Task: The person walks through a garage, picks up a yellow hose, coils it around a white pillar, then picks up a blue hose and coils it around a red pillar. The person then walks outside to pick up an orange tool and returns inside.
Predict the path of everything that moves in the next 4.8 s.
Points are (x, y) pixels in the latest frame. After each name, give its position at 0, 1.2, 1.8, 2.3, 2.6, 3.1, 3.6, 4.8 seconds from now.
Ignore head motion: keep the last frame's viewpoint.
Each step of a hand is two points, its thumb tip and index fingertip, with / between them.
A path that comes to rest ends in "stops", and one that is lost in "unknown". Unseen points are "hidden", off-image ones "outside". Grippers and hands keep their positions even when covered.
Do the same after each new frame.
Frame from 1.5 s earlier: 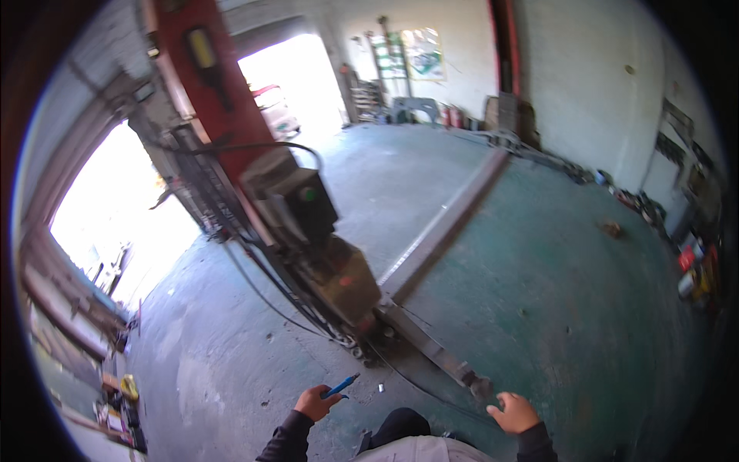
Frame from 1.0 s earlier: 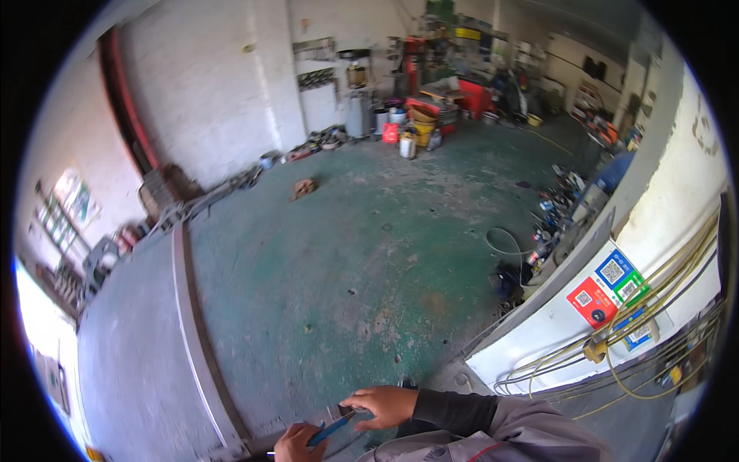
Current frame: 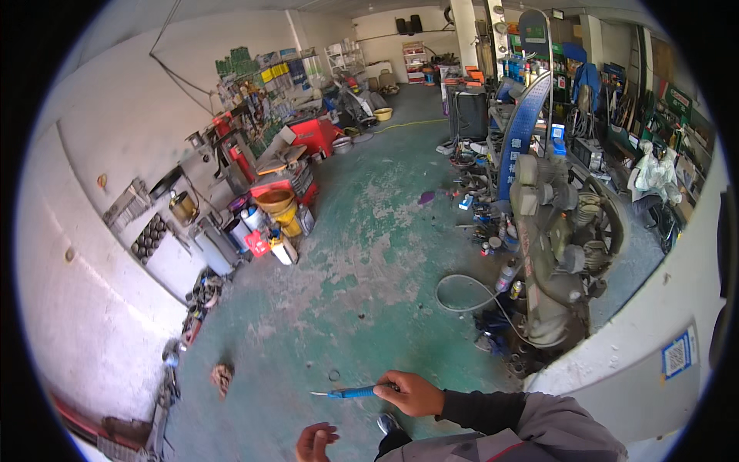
blue air blow gun: (356, 393) (339, 171) (358, 126) (365, 110) (372, 100) (371, 92) (364, 86) (366, 82)
left hand: (322, 432)/(328, 425) (333, 167)/(337, 169) (355, 123)/(358, 125) (363, 108)/(365, 109) (370, 98)/(372, 99) (370, 90)/(371, 91) (362, 84)/(364, 86) (363, 81)/(363, 83)
right hand: (377, 392)/(379, 391) (417, 185)/(421, 188) (433, 186)/(434, 190) (411, 110)/(413, 113) (427, 134)/(429, 137) (421, 116)/(423, 118) (381, 92)/(382, 93) (360, 110)/(359, 111)

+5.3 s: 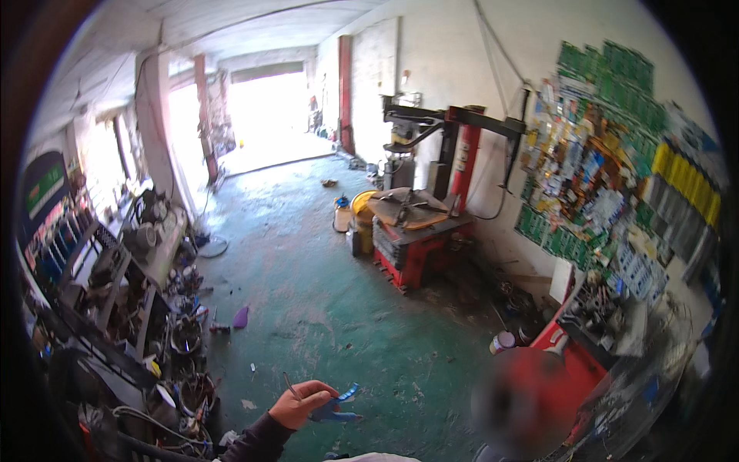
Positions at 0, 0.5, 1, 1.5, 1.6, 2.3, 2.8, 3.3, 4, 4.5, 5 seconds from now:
blue air blow gun: (330, 410) (224, 341) (178, 272) (194, 215) (209, 198) (214, 168) (205, 157) (200, 149) (191, 147) (178, 150) (161, 158)
left hand: (328, 394)/(337, 396) (219, 331)/(225, 333) (172, 267)/(175, 270) (191, 212)/(193, 215) (207, 196)/(209, 198) (210, 167)/(213, 168) (202, 156)/(204, 157) (198, 148)/(199, 149) (191, 146)/(191, 147) (177, 149)/(177, 150) (161, 159)/(160, 158)
right hand: (488, 440)/(489, 441) (425, 414)/(426, 421) (300, 266)/(306, 269) (294, 252)/(301, 255) (307, 258)/(308, 262) (250, 179)/(252, 182) (254, 197)/(257, 200) (231, 164)/(233, 166) (223, 175)/(225, 175) (200, 158)/(201, 160) (191, 152)/(194, 152)

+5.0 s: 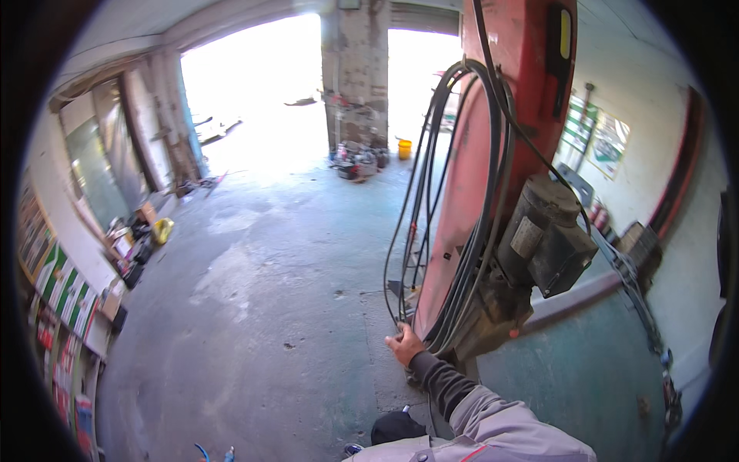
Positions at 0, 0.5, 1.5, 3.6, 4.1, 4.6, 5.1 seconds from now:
blue air blow gun: (215, 457) (235, 315) (302, 179) (366, 163) (361, 167) (330, 196) (184, 257)
grey-blue air hose with yellow coupler: (425, 196) (425, 196) (482, 168) (418, 118) (334, 160) (205, 207) (142, 259)
left hand: outside (225, 320)/(226, 302) (300, 172)/(304, 177) (359, 161)/(365, 162) (366, 161)/(368, 168) (336, 189)/(338, 201) (182, 250)/(179, 289)
right hand: (388, 338)/(401, 327) (417, 265)/(424, 265) (425, 187)/(450, 196) (419, 64)/(424, 70) (316, 91)/(328, 96) (187, 156)/(195, 166) (135, 251)/(142, 267)

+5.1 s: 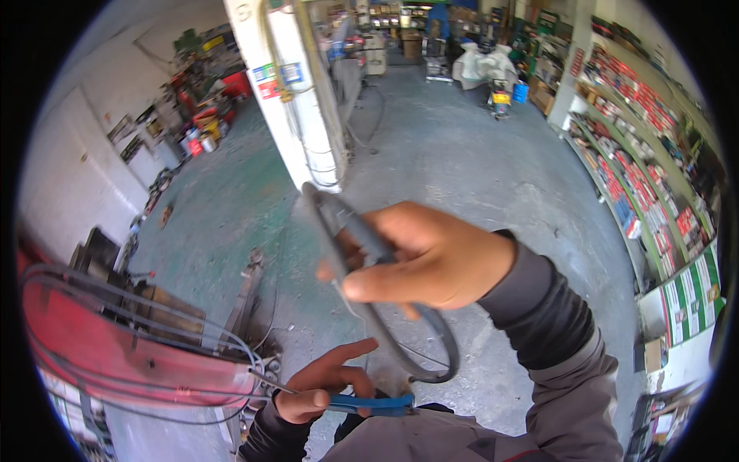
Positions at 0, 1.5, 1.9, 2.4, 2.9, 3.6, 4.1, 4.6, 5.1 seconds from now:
blue air blow gun: (352, 403) (332, 104) (396, 103) (409, 71) (428, 53) (421, 42) (412, 38) (397, 23) (403, 21)
grey-blue air hose with yellow coupler: (375, 312) (505, 36) (460, 28) (459, 39) (440, 46) (421, 31) (421, 21) (411, 23) (411, 25)
left hand: (322, 394)/(372, 349) (326, 96)/(329, 100) (389, 99)/(393, 101) (405, 67)/(407, 71) (422, 50)/(429, 52) (422, 42)/(421, 43) (413, 38)/(413, 39) (395, 21)/(398, 22) (403, 19)/(404, 22)
right hand: (345, 282)/(351, 281) (510, 30)/(509, 29) (458, 9)/(457, 6) (449, 30)/(453, 33) (440, 44)/(442, 48) (427, 26)/(424, 29) (432, 15)/(427, 14) (411, 23)/(411, 24) (411, 24)/(411, 25)

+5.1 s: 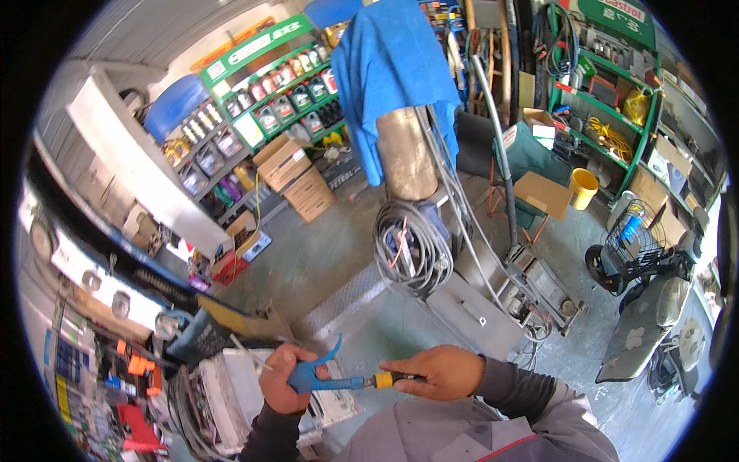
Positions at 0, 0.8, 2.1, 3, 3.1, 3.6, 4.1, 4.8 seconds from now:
blue air blow gun: (309, 379) (346, 183) (346, 233) (357, 255) (359, 263) (327, 222) (228, 304) (209, 295)
grey-blue air hose with yellow coupler: (398, 379) (380, 226) (340, 316) (324, 307) (326, 305) (294, 260) (278, 243) (292, 247)
left hand: (283, 355)/(308, 360) (352, 159)/(359, 180) (342, 191)/(340, 200) (341, 194)/(338, 201) (341, 193)/(338, 200) (346, 205)/(340, 219) (287, 242)/(300, 246) (338, 253)/(351, 259)
right hand: (403, 388)/(384, 366) (367, 219)/(369, 226) (335, 235)/(341, 250) (344, 254)/(342, 270) (346, 260)/(343, 276) (312, 217)/(322, 233) (232, 288)/(253, 293) (205, 290)/(221, 281)

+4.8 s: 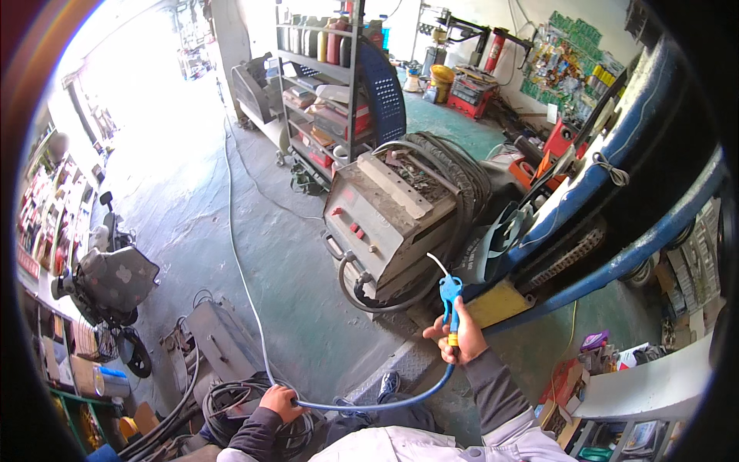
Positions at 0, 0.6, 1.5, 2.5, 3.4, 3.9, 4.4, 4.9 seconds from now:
blue air blow gun: (450, 293) (474, 361) (426, 411) (516, 367) (544, 438) outside (486, 457) outside
grey-blue air hose with yellow coupler: (346, 408) (368, 424) (352, 432) (412, 420) outside outside outside outside
left hand: (307, 410)/(292, 402) (316, 421)/(296, 409) (322, 419)/(303, 411) (346, 410)/(329, 404) outside outside outside (370, 456)/(356, 455)
right hand: (465, 299)/(442, 325) (482, 359)/(466, 373) (432, 406)/(421, 416) (521, 368)/(503, 374) (548, 436)/(541, 438) outside (491, 457)/(481, 461) outside

